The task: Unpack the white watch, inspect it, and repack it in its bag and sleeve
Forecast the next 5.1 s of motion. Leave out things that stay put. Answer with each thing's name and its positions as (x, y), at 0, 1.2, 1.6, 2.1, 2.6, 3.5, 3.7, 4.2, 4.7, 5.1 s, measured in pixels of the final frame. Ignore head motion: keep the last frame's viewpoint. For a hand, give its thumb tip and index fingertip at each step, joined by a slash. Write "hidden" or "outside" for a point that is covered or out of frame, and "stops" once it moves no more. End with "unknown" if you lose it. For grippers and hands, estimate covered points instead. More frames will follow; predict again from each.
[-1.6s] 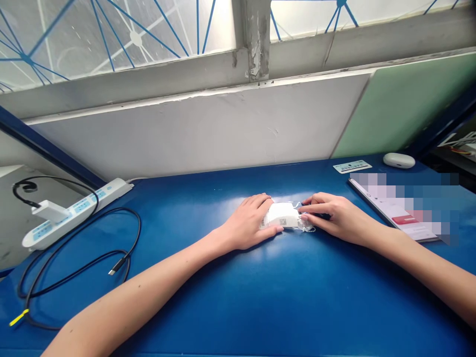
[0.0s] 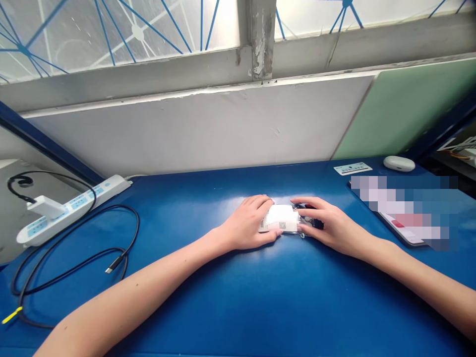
white wristwatch: hidden hidden hidden hidden (303, 213) (308, 212) (309, 213) (307, 216) (316, 205) (308, 196)
right hand: (300, 226)/(293, 220) (304, 220)/(299, 218) (303, 219)/(298, 214) (306, 217)/(299, 211) (307, 220)/(299, 211) (308, 222)/(305, 212) (310, 221)/(308, 211) (304, 225)/(297, 216) (318, 212)/(314, 204) (318, 200)/(307, 193)

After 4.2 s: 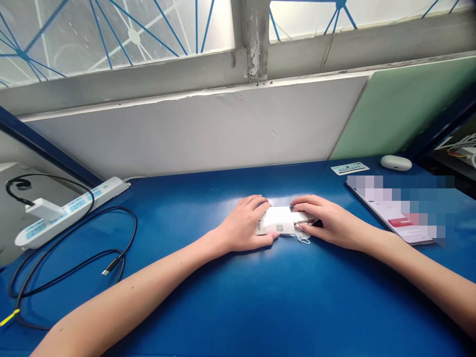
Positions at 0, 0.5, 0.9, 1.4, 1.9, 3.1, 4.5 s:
white wristwatch: (303, 216) (312, 206) (304, 197) (301, 197) (295, 216) (273, 175) (273, 179)
clear plastic bag with white card sleeve: (276, 220) (275, 218) (275, 219) (256, 204) stops
left hand: (276, 237)/(274, 211) (276, 234)/(273, 210) (277, 235)/(274, 207) (261, 208)/(255, 177) (293, 237)/(302, 211) (286, 201)/(296, 219) (291, 206)/(288, 216)
right hand: (300, 226)/(293, 217) (314, 212)/(310, 205) (314, 201)/(303, 194) (310, 202)/(299, 196) (304, 223)/(293, 211) (264, 167)/(248, 176) (275, 164)/(254, 166)

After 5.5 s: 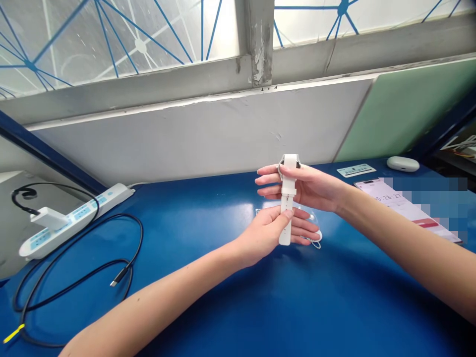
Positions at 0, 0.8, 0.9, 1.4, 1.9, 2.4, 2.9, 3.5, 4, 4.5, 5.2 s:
white wristwatch: (289, 175) (280, 184) (280, 184) (282, 182) (289, 172) (275, 181) (286, 195) (285, 192) (284, 192) (281, 188) (283, 191)
left hand: (305, 205)/(312, 219) (291, 210)/(313, 226) (295, 211)/(312, 226) (298, 208)/(311, 220) (270, 188)/(289, 198) (291, 201)/(290, 199) (303, 210)/(306, 223) (293, 201)/(304, 214) (296, 207)/(305, 218) (285, 203)/(300, 213) (283, 207)/(287, 210)
right hand: (277, 169)/(260, 174) (276, 166)/(256, 178) (275, 167)/(255, 179) (278, 166)/(260, 172) (289, 157)/(278, 155) (272, 170)/(268, 177) (267, 176)/(257, 181) (271, 178)/(260, 166) (273, 170)/(261, 174) (288, 149)/(262, 166) (292, 189)/(280, 185)

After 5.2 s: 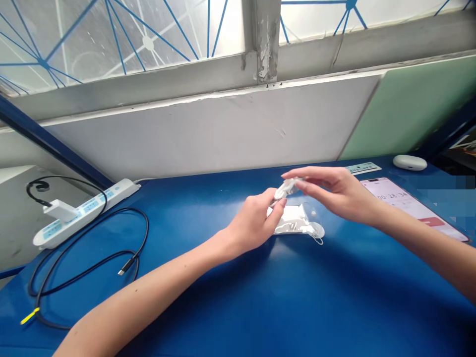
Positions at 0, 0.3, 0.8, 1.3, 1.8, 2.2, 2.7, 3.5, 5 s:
white wristwatch: (286, 187) (298, 209) (307, 210) (315, 209) (309, 214) (307, 213) (305, 215) hidden hidden
left hand: (286, 202)/(289, 206) (293, 216)/(299, 213) (298, 234)/(293, 205) (290, 230)/(288, 210) (291, 230)/(288, 210) (290, 231)/(288, 210) (291, 232)/(288, 210) (290, 230)/(287, 209) (290, 231)/(290, 212)
right hand: (296, 185)/(283, 181) (307, 219)/(291, 211) (321, 217)/(308, 210) (327, 215)/(315, 211) (319, 221)/(301, 210) (316, 221)/(300, 211) (315, 220)/(302, 218) (309, 221)/(299, 186) (321, 201)/(311, 196)

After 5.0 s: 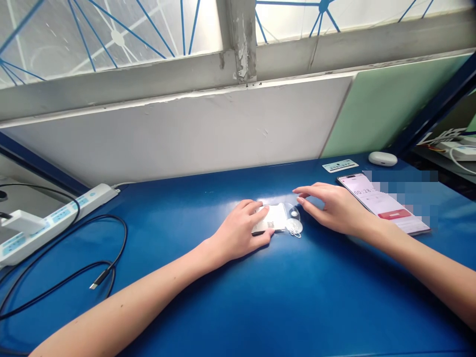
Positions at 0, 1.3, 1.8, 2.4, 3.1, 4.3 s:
right hand: (302, 199)/(293, 195) (291, 224)/(278, 221) (292, 229)/(279, 220) (293, 224)/(279, 220) (292, 232)/(276, 222) (272, 257)/(273, 215)

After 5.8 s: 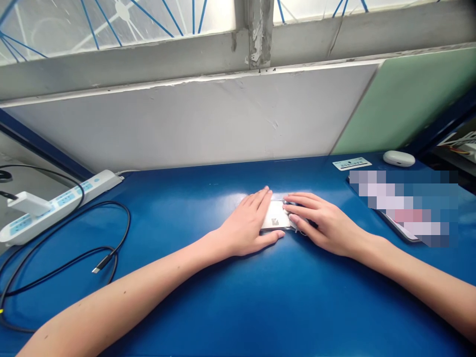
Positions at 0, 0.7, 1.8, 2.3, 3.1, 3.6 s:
clear plastic bag with white card sleeve: (275, 215) (281, 220) (292, 224) stops
left hand: (283, 236)/(275, 197) (286, 241)/(283, 205) (285, 243)/(275, 184) (285, 252)/(283, 196) (283, 235)/(278, 198) (288, 263)/(284, 199)
right hand: (294, 219)/(283, 210) (302, 210)/(290, 206) (298, 198)/(293, 205) (299, 198)/(296, 198) (297, 199)/(301, 202) (298, 201)/(294, 205)

